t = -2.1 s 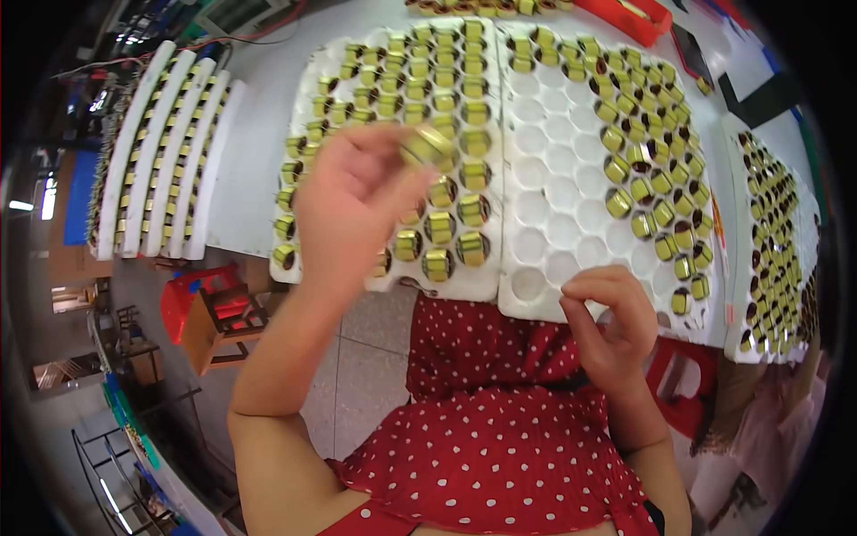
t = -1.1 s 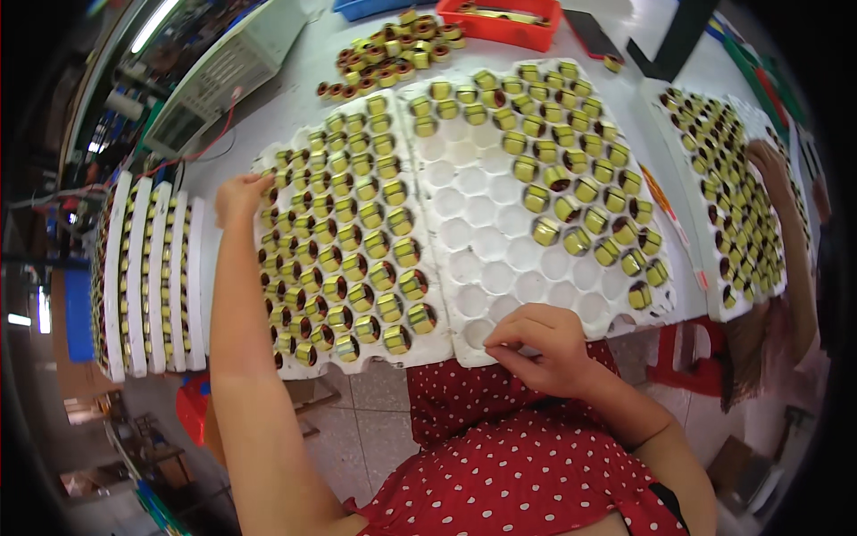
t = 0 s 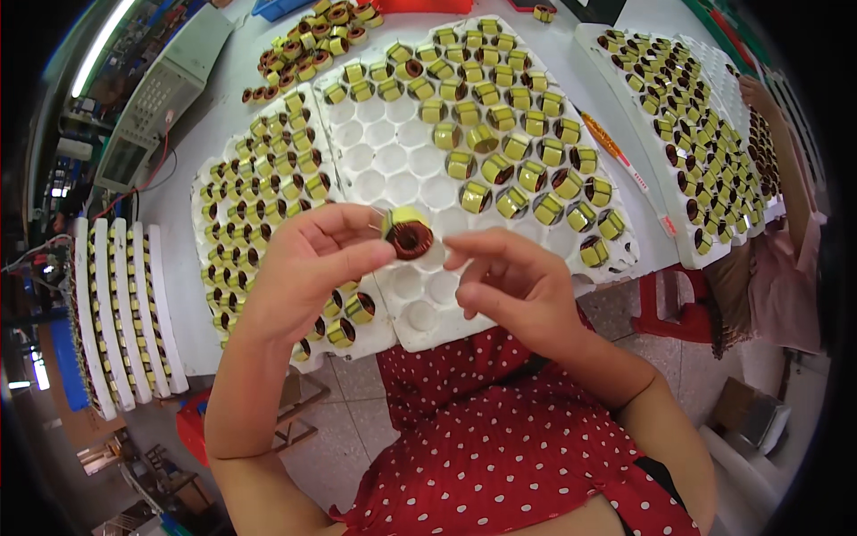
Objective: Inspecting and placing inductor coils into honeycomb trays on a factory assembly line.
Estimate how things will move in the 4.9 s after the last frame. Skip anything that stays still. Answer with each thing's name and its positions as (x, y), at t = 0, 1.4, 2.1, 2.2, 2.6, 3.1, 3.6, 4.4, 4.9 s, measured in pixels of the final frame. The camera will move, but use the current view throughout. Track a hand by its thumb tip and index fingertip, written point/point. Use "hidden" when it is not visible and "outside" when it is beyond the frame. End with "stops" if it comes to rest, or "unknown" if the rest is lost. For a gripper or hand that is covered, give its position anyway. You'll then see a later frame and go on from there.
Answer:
yellow-taped copper inductor coil: (407, 233) (422, 318) (196, 196) (198, 196) (204, 189) (186, 192) (186, 192) (198, 193) (198, 193)
left hand: (381, 253)/(386, 219) (401, 326)/(421, 281) (194, 196)/(184, 198) (198, 196)/(187, 197) (205, 192)/(196, 193) (181, 214)/(189, 203) outside outside outside
right hand: (464, 295)/(450, 249) (436, 342)/(432, 298) (451, 304)/(443, 296) (451, 311)/(442, 303) (455, 315)/(444, 308) (474, 303)/(465, 298) (466, 311)/(461, 308) (199, 191)/(208, 179) (204, 187)/(203, 188)

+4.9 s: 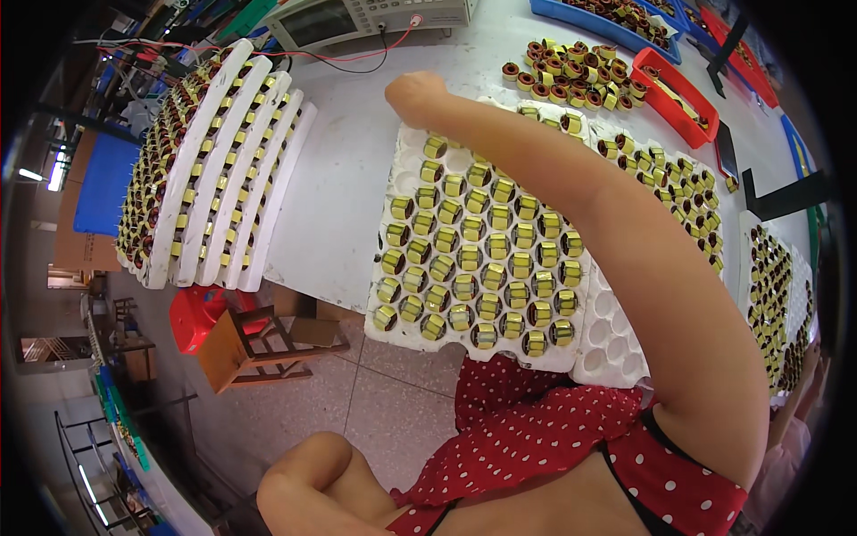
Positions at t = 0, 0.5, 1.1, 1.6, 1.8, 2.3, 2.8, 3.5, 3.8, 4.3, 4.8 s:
yellow-taped copper inductor coil: (694, 370) (694, 370) (694, 370) (694, 370) (688, 363) (688, 386) (675, 405) (675, 405) (682, 380) (656, 333) (403, 149)
left hand: outside outside (658, 392)/(670, 370) (659, 367)/(673, 346) (660, 365)/(671, 348) (659, 377)/(660, 358) (648, 396)/(640, 388) (645, 419)/(650, 374) (657, 385)/(643, 359) (630, 336)/(632, 325) (399, 160)/(385, 148)
right hand: (412, 110)/(406, 110) (432, 102)/(432, 87) (718, 346)/(714, 340) (698, 349)/(695, 347) (697, 346)/(695, 345) (705, 340)/(701, 343) (673, 407)/(689, 386) (648, 419)/(664, 414) (657, 401)/(680, 370) (675, 334)/(683, 321) (709, 161)/(727, 169)

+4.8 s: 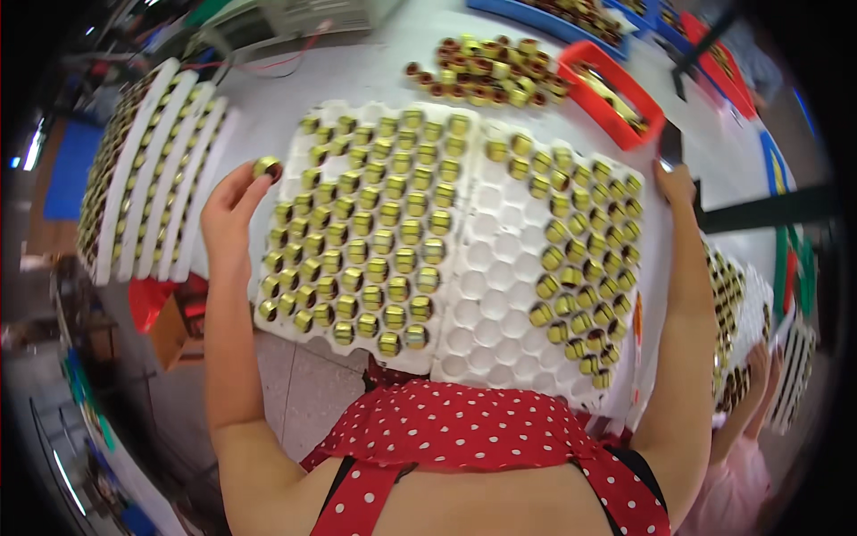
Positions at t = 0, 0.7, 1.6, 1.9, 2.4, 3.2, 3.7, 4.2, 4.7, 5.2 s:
yellow-taped copper inductor coil: (268, 170) (291, 153) (302, 148) stops
yellow-taped copper inductor coil: (541, 315) (541, 315) (541, 315) (541, 315) (543, 320) (572, 352) (576, 330) (575, 337) (578, 341) (569, 341)
left hand: (263, 181)/(259, 168) (291, 157)/(279, 153) (497, 317)/(518, 298) (528, 342)/(558, 329) (522, 333)/(545, 313) (543, 362)/(565, 337) (552, 329)/(554, 316) (544, 330)/(549, 322) (552, 345)/(553, 330) (549, 349)/(543, 326)
right hand: (652, 162)/(676, 171) (650, 161)/(678, 163) (584, 373)/(590, 352) (580, 382)/(585, 361) (586, 382)/(593, 363) (571, 364)/(575, 337) (575, 349)/(574, 321) (563, 363)/(577, 330) (564, 371)/(579, 337) (553, 374)/(569, 339)

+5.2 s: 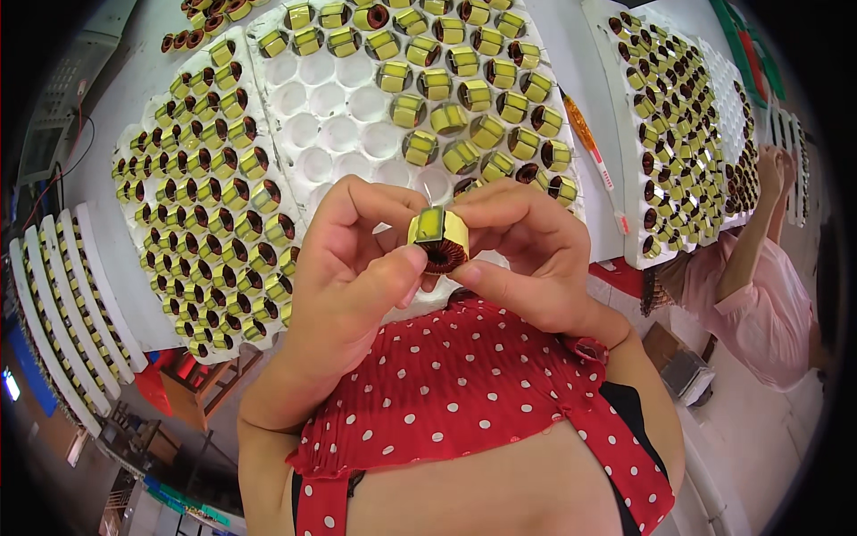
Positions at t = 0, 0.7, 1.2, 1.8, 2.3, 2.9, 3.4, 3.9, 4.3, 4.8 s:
yellow-taped copper inductor coil: (438, 239) (438, 257) (441, 254) (445, 257) (445, 257) (449, 264) (449, 265) (439, 249) (451, 244) (440, 253)
left hand: (419, 259)/(401, 225) (423, 272)/(409, 234) (424, 275)/(409, 237) (437, 286)/(407, 243) (431, 279)/(405, 245) (424, 290)/(441, 215) (417, 285)/(440, 233) (441, 282)/(417, 213) (429, 268)/(410, 208) (418, 267)/(410, 218)
right hand: (461, 277)/(458, 221) (462, 291)/(460, 240) (461, 289)/(460, 238) (467, 287)/(462, 237) (467, 289)/(466, 236) (451, 289)/(469, 225) (452, 294)/(468, 232) (460, 264)/(463, 211) (465, 279)/(457, 208) (459, 286)/(442, 218)

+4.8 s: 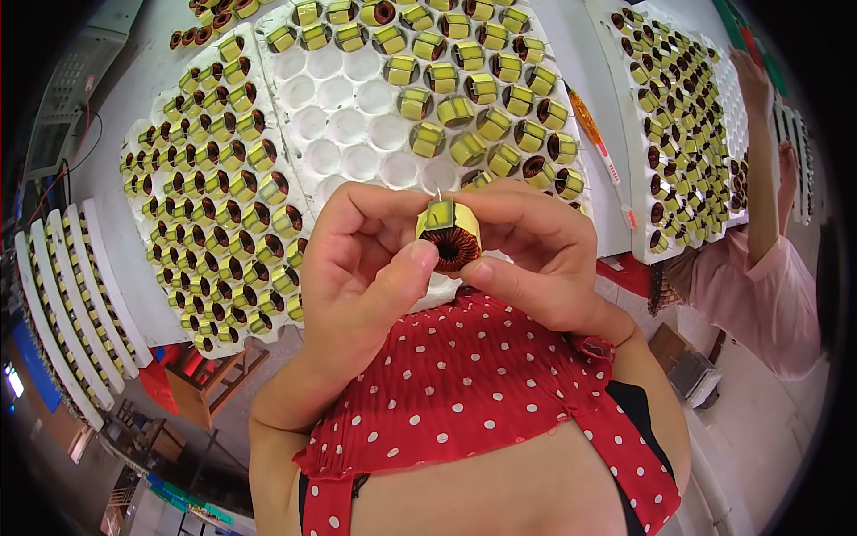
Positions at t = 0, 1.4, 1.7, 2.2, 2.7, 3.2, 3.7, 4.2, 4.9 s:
yellow-taped copper inductor coil: (449, 234) (430, 228) (431, 226) (236, 188) (136, 211) stops
yellow-taped copper inductor coil: (415, 103) (415, 103) (415, 103) (415, 103) (415, 103) (415, 103) (415, 103) (412, 95) (468, 199)
left hand: (426, 250)/(418, 203) (437, 248)/(403, 210) (431, 246)/(402, 212) (259, 205)/(250, 174) (146, 208)/(137, 214) (129, 229)/(121, 225) (398, 116)/(379, 96) (407, 111)/(380, 101) (435, 228)/(443, 180)
right hand: (467, 272)/(450, 203) (458, 258)/(434, 193) (464, 256)/(437, 189) (459, 258)/(429, 187) (464, 239)/(444, 225) (455, 256)/(438, 241) (457, 264)/(446, 253) (472, 245)/(458, 229) (477, 238)/(481, 171)

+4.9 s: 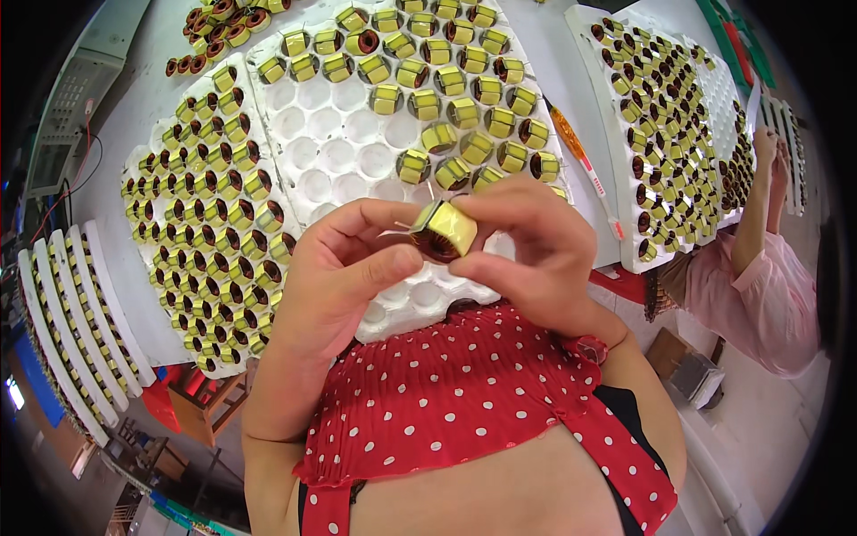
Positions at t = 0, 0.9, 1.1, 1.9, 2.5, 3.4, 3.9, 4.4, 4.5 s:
yellow-taped copper inductor coil: (443, 230) (383, 254) (227, 217) (154, 252) (152, 253) (150, 258) (146, 264) stops
yellow-taped copper inductor coil: (414, 166) (414, 166) (414, 166) (414, 169) (433, 191) (419, 205) (410, 235) stops
left hand: (417, 257)/(425, 210) (374, 261)/(389, 217) (239, 238)/(226, 203) (159, 255)/(146, 255) (139, 253)/(140, 234) (146, 259)/(145, 242) (395, 273)/(388, 216) (387, 260)/(406, 227) (381, 254)/(401, 224)
right hand: (458, 264)/(458, 201) (427, 271)/(420, 220) (445, 223)/(438, 190) (431, 175)/(417, 155) (443, 199)/(427, 158) (457, 212)/(421, 176) (418, 265)/(427, 206) (410, 276)/(428, 210) (409, 274)/(422, 210)

